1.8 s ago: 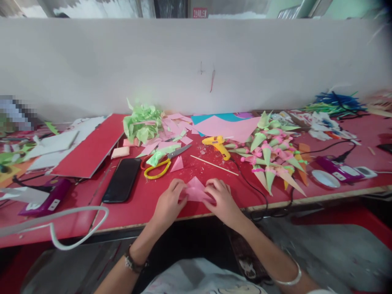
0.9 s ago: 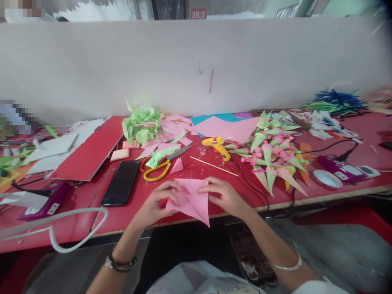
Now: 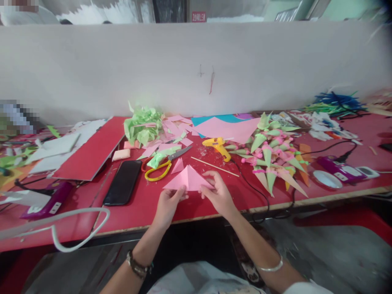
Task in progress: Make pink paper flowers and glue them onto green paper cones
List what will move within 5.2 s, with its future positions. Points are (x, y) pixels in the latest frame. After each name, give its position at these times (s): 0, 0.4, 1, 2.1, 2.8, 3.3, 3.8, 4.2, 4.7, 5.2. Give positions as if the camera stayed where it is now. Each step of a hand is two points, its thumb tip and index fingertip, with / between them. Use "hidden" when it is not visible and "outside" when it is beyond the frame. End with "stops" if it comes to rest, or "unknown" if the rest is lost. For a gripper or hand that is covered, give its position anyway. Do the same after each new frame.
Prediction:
pink folded paper: (188, 180) (188, 179) (191, 182) (187, 187) (187, 191) (190, 189) (190, 196) (191, 202) (195, 199) (197, 197)
left hand: (185, 186)/(186, 192) (187, 186)/(189, 192) (190, 191)/(190, 192) (191, 190)/(191, 195) (190, 190)/(190, 200) (190, 193)/(188, 205) (185, 196)/(177, 212) (184, 201)/(173, 216) (187, 200)/(185, 217) (190, 196)/(184, 212)
right hand: (201, 185)/(204, 177) (193, 187)/(191, 189) (192, 191)/(192, 192) (196, 188)/(193, 187) (196, 188)/(195, 183) (196, 187)/(197, 192) (194, 212)/(188, 193) (198, 213)/(185, 203) (192, 198)/(193, 200) (197, 192)/(199, 186)

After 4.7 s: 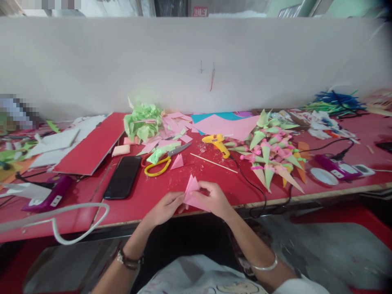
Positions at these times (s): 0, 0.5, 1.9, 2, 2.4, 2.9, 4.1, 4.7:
pink folded paper: (194, 194) (195, 192) (195, 186) (195, 187) (199, 193) (191, 185) (190, 181) (185, 180)
left hand: (186, 194)/(183, 211) (189, 190)/(183, 206) (194, 195)/(194, 208) (194, 196)/(194, 209) (197, 201)/(194, 215) (191, 192)/(191, 205) (187, 188)/(187, 199) (181, 184)/(181, 194)
right hand: (191, 192)/(191, 194) (196, 187)/(198, 181) (193, 190)/(197, 181) (192, 192)/(192, 185) (194, 196)/(197, 201) (192, 187)/(195, 194) (194, 183)/(198, 198) (193, 181)/(193, 189)

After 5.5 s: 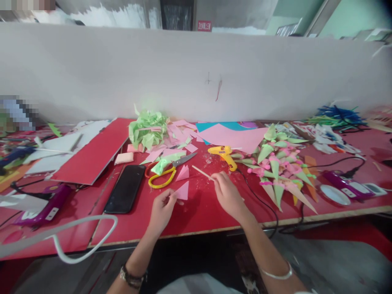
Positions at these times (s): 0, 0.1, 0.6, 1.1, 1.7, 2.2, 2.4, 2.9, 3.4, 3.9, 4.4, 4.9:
pink folded paper: (183, 192) (184, 191) (190, 191) (189, 189) (189, 189) (192, 192) (195, 194) (195, 201) (195, 200) (193, 203) (196, 204) (195, 205)
thin wooden stick: (214, 180) (203, 192) (202, 197) (201, 198) (199, 199) (201, 201) (206, 202) (208, 210) (211, 209) (215, 207) (211, 214) (211, 214)
left hand: (176, 193)/(178, 203) (178, 192)/(179, 201) (187, 194)/(187, 191) (185, 192)/(187, 193) (183, 191)/(186, 192) (185, 192)/(186, 196) (188, 196)/(188, 208) (188, 204)/(191, 214) (188, 204)/(191, 216) (187, 203)/(191, 217) (193, 213)/(194, 218) (190, 207)/(185, 224)
right hand: (214, 183)/(208, 181) (206, 191)/(199, 190) (198, 196)/(193, 203) (195, 197)/(189, 199) (191, 195)/(192, 203) (192, 196)/(192, 203) (197, 199)/(199, 206) (194, 207)/(196, 218) (194, 207)/(202, 219) (193, 208)/(195, 207) (195, 213)/(197, 222) (195, 215)/(196, 220)

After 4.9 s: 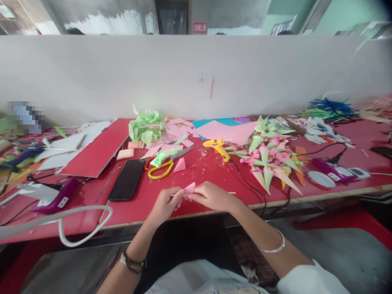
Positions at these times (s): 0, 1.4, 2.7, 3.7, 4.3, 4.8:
pink folded paper: (189, 189) (184, 190) (189, 196) (183, 185) (198, 171) (198, 171)
thin wooden stick: (202, 194) (206, 192) (206, 196) (208, 184) (217, 163) (218, 164)
left hand: (184, 190)/(180, 205) (181, 180)/(181, 200) (186, 193)/(181, 200) (178, 183)/(177, 193) (176, 173)/(175, 167) (179, 168)/(178, 169)
right hand: (188, 196)/(190, 203) (192, 191)/(184, 186) (189, 196)/(188, 201) (191, 185)/(190, 183) (207, 163)/(201, 153) (205, 162)/(201, 161)

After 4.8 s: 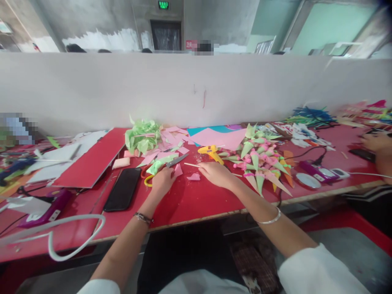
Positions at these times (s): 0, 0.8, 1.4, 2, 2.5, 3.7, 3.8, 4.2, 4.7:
pink folded paper triangle: (178, 171) (193, 171) (195, 175) (196, 179) (194, 182) (194, 185) (193, 184) (192, 187) (188, 187)
thin wooden stick: (213, 170) (209, 170) (202, 182) (205, 185) (205, 186) (205, 193) stops
left hand: (175, 175)/(174, 176) (191, 175)/(192, 174) (191, 182)/(193, 190) (188, 177)/(187, 194) (189, 178)/(187, 193) (189, 180)/(187, 195) (187, 179)/(186, 193) (186, 180)/(186, 194) (185, 181)/(182, 199)
right hand: (200, 168)/(197, 167) (195, 168)/(194, 160) (194, 177)/(190, 177) (195, 180)/(195, 189) (197, 184)/(200, 197) (197, 190)/(191, 189) (198, 190)/(192, 184) (194, 189)/(188, 189) (195, 191)/(185, 184)

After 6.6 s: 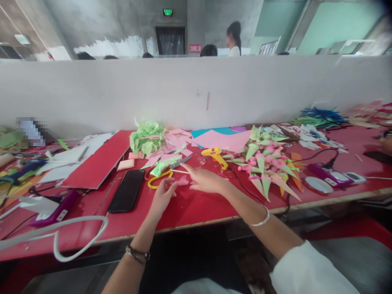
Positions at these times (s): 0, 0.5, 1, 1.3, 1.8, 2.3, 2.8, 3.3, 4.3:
pink folded paper triangle: (182, 181) (180, 188) (180, 193) (188, 188) (190, 195) (193, 193) (191, 191) (191, 190) (184, 188)
thin wooden stick: (191, 174) (175, 163) stops
left hand: (178, 182)/(175, 181) (180, 191)/(176, 180) (178, 193)/(179, 186) (180, 192)/(183, 190) (183, 193)/(186, 192) (190, 198)/(189, 197) (187, 197)/(190, 197) (183, 195)/(187, 194) (173, 196)/(178, 188)

